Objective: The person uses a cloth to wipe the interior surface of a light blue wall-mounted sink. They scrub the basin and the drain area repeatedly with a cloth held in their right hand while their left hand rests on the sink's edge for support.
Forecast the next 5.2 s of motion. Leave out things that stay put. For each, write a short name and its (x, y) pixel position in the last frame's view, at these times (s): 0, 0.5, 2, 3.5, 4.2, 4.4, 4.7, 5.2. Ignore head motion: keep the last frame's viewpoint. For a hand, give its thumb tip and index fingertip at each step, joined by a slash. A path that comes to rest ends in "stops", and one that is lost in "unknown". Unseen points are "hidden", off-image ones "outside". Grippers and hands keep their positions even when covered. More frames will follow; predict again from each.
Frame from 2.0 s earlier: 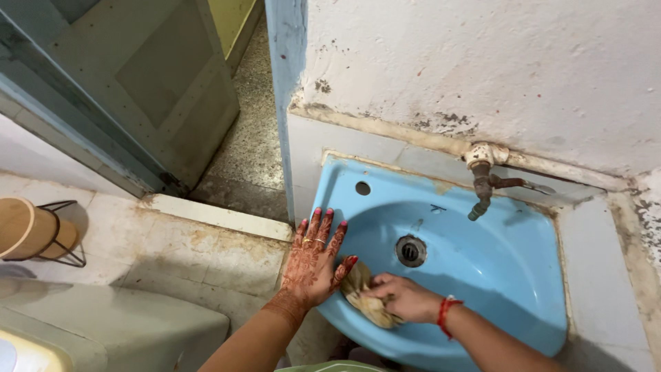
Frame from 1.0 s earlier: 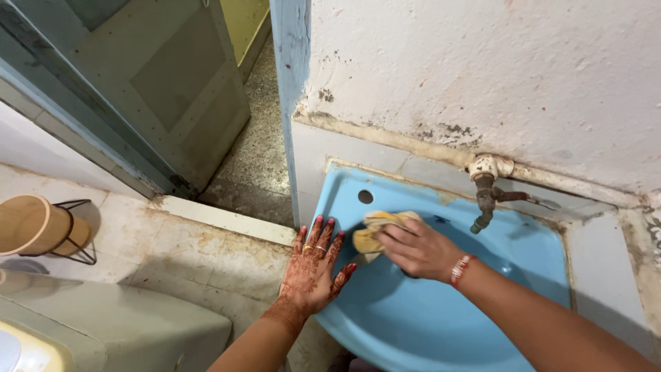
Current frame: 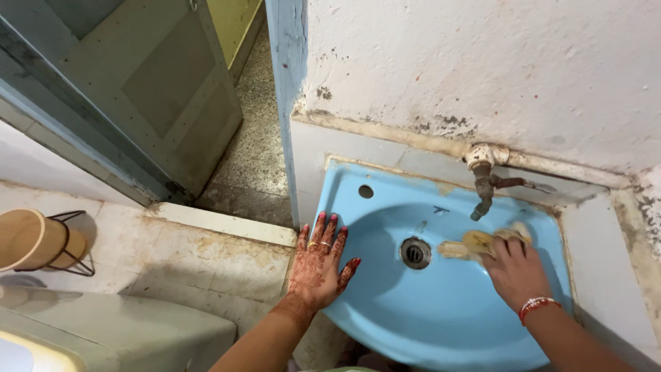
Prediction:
beige and yellow cleaning cloth: (480, 244) (474, 286) (409, 235) (386, 282) (368, 277) (351, 284) (356, 250) (433, 238)
right hand: (498, 267)/(488, 255) (466, 310)/(474, 304) (388, 249)/(388, 236) (392, 279)/(388, 255) (371, 287)/(361, 268) (360, 300)/(350, 281) (384, 272)/(351, 257) (453, 268)/(434, 249)

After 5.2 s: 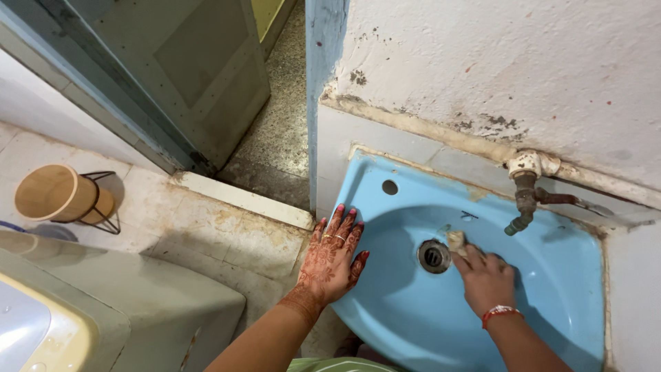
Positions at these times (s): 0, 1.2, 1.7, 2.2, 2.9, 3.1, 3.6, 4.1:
beige and yellow cleaning cloth: (456, 243) (503, 270) (409, 267) (455, 280) (382, 287) (425, 243) (368, 248) (427, 186)
left hand: (365, 252)/(359, 219) (362, 249)/(360, 220) (364, 247)/(364, 216) (363, 248)/(362, 219) (354, 245)/(354, 217) (347, 243)/(351, 215) stops
right hand: (474, 277)/(455, 254) (524, 297)/(518, 270) (402, 291)/(405, 280) (480, 294)/(462, 286) (376, 275)/(371, 260) (428, 244)/(434, 227) (384, 265)/(372, 241) (438, 211)/(438, 188)

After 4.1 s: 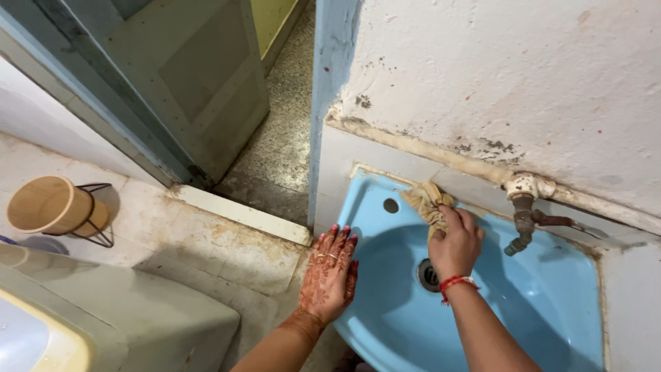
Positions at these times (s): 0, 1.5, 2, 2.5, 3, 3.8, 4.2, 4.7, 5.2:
beige and yellow cleaning cloth: (430, 206) (513, 247) (511, 333) (396, 346) (470, 301) (418, 259) (369, 273) (412, 276) (367, 293)
left hand: (352, 264)/(352, 236) (381, 270)/(371, 237) (375, 265)/(371, 239) (349, 262)/(349, 235) (347, 268)/(351, 230) (350, 262)/(355, 231) (347, 263)/(353, 233) (347, 261)/(353, 230) (341, 255)/(336, 224)
right hand: (441, 230)/(441, 207) (532, 274)/(532, 251) (525, 357)/(517, 342) (399, 333)/(398, 333) (484, 327)/(478, 310) (427, 271)/(425, 250) (387, 288)/(375, 270) (421, 298)/(415, 279) (372, 298)/(362, 278)

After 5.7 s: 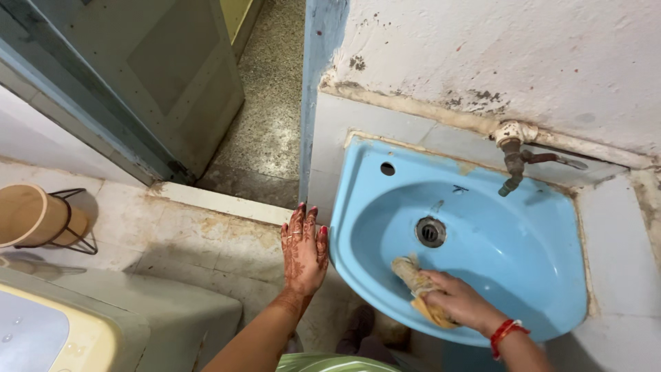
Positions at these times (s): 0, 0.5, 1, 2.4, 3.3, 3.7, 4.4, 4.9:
beige and yellow cleaning cloth: (421, 290) (360, 259) (311, 208) (435, 247) (410, 238) (465, 238) (374, 256) (462, 241)
left hand: (323, 230)/(312, 207) (307, 228)/(298, 207) (281, 223)/(270, 206) (365, 254)/(346, 208) (376, 244)/(350, 206) (357, 221)/(355, 200) (346, 228)/(354, 201) (347, 231)/(357, 204)
right hand: (427, 296)/(419, 275) (367, 283)/(362, 260) (322, 232)/(319, 214) (433, 255)/(445, 237) (418, 250)/(413, 231) (478, 263)/(472, 243) (380, 272)/(368, 258) (491, 271)/(477, 251)

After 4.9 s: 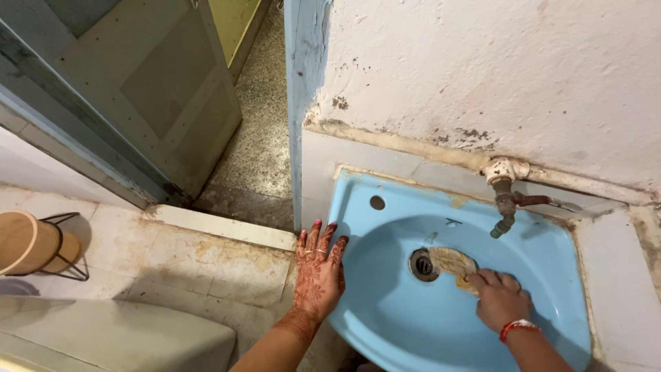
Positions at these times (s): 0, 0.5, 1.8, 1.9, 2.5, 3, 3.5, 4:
beige and yellow cleaning cloth: (456, 268) (397, 293) (353, 261) (377, 237) (320, 264) (246, 278) (209, 223) (251, 230)
left hand: (335, 263)/(344, 235) (336, 267)/(346, 238) (340, 265)/(339, 226) (330, 261)/(337, 226) (279, 261)/(275, 252) (223, 276)/(244, 270) (181, 239)/(130, 218) (250, 253)/(254, 243)
right hand: (486, 300)/(471, 279) (394, 316)/(387, 303) (366, 284)/(359, 266) (388, 262)/(393, 237) (330, 292)/(324, 270) (248, 292)/(249, 280) (239, 222)/(239, 216) (246, 239)/(250, 203)

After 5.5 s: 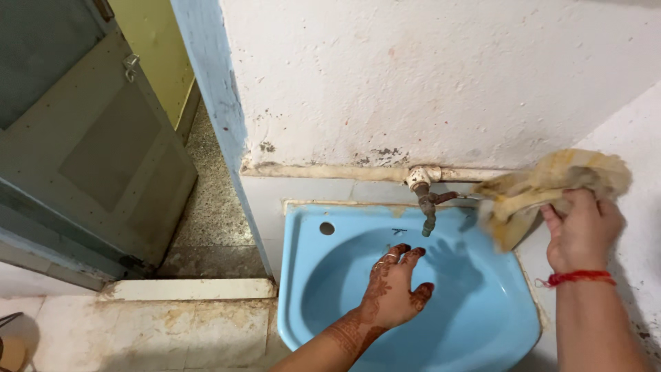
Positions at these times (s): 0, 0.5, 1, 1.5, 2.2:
beige and yellow cleaning cloth: (547, 190) (482, 226) stops
left hand: (428, 287)/(419, 249) (400, 291)/(393, 255) (408, 337)/(373, 274) (382, 336)/(355, 281) (376, 332)/(348, 278)
right hand: (569, 189)/(570, 183) (492, 229)/(500, 228) (407, 325)/(443, 283) (386, 320)/(414, 284) (383, 319)/(412, 284)

